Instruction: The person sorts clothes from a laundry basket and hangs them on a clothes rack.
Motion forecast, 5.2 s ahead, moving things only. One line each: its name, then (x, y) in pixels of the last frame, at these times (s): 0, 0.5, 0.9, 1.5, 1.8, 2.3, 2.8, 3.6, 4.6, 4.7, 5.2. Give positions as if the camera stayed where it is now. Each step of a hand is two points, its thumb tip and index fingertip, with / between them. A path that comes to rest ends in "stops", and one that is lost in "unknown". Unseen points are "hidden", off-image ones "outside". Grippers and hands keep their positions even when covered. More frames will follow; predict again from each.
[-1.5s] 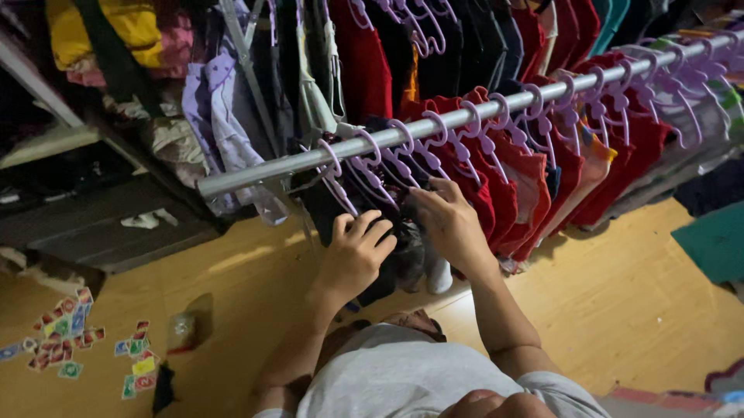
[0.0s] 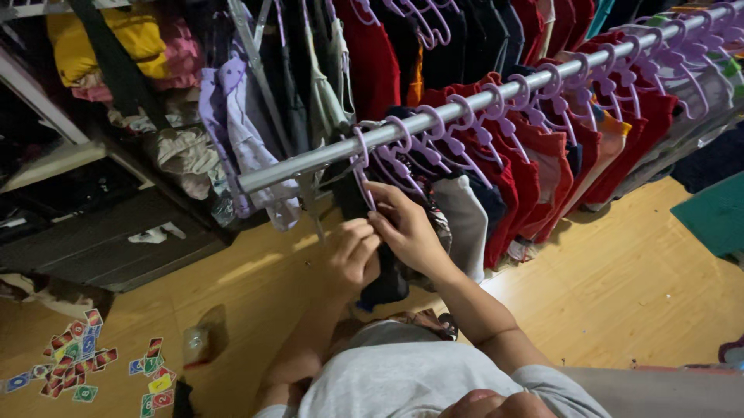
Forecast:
black garment on purple hanger: (370, 238) (377, 240) (411, 283) (334, 252) (321, 252) (353, 255) stops
dark patterned garment on purple hanger: (424, 209) (424, 209) (424, 209) (424, 209) (424, 209) (369, 219) (411, 245) stops
light grey garment on purple hanger: (460, 218) (460, 218) (460, 218) (460, 218) (460, 218) (460, 218) (460, 218) (430, 227) (435, 243) stops
navy garment on purple hanger: (488, 200) (488, 200) (488, 200) (488, 200) (488, 200) (488, 200) (488, 200) (488, 200) (464, 216) (460, 222) (460, 222)
red garment on purple hanger: (503, 195) (503, 195) (503, 195) (503, 195) (503, 195) (503, 195) (503, 195) (503, 195) (503, 195) (503, 195) (490, 184)
left hand: (371, 242)/(377, 234) (323, 228)/(333, 221) (289, 218)/(296, 213) (309, 189)/(301, 170) (324, 174)/(315, 152) (322, 176)/(314, 154) (320, 177)/(314, 154) (358, 204)/(359, 179) (392, 218)/(401, 196) stops
right hand: (369, 216)/(366, 184) (399, 214)/(387, 189) (443, 266)/(419, 257) (332, 232)/(321, 196) (370, 214)/(366, 189) (388, 202)/(382, 169) (396, 198)/(395, 176) (426, 192)/(426, 168) (463, 178)/(465, 165) (471, 172)/(478, 164) (493, 165)/(495, 154)

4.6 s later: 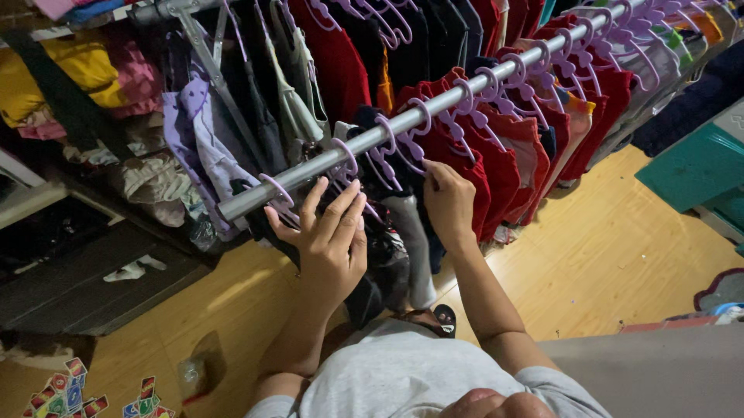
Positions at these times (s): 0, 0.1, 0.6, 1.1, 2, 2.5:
red garment on purple hanger: (471, 174) (471, 174) (453, 174) (448, 202) stops
left hand: (360, 220)/(365, 197) (360, 220)/(365, 198) (360, 222)/(365, 201) (360, 222)/(364, 202) (398, 254)/(405, 236) (520, 324)/(550, 310)
right hand: (428, 171)/(428, 159) (434, 164)/(440, 157) (456, 155)/(457, 144) (459, 148)/(467, 142) (531, 161)/(534, 154) (631, 157)/(633, 152)

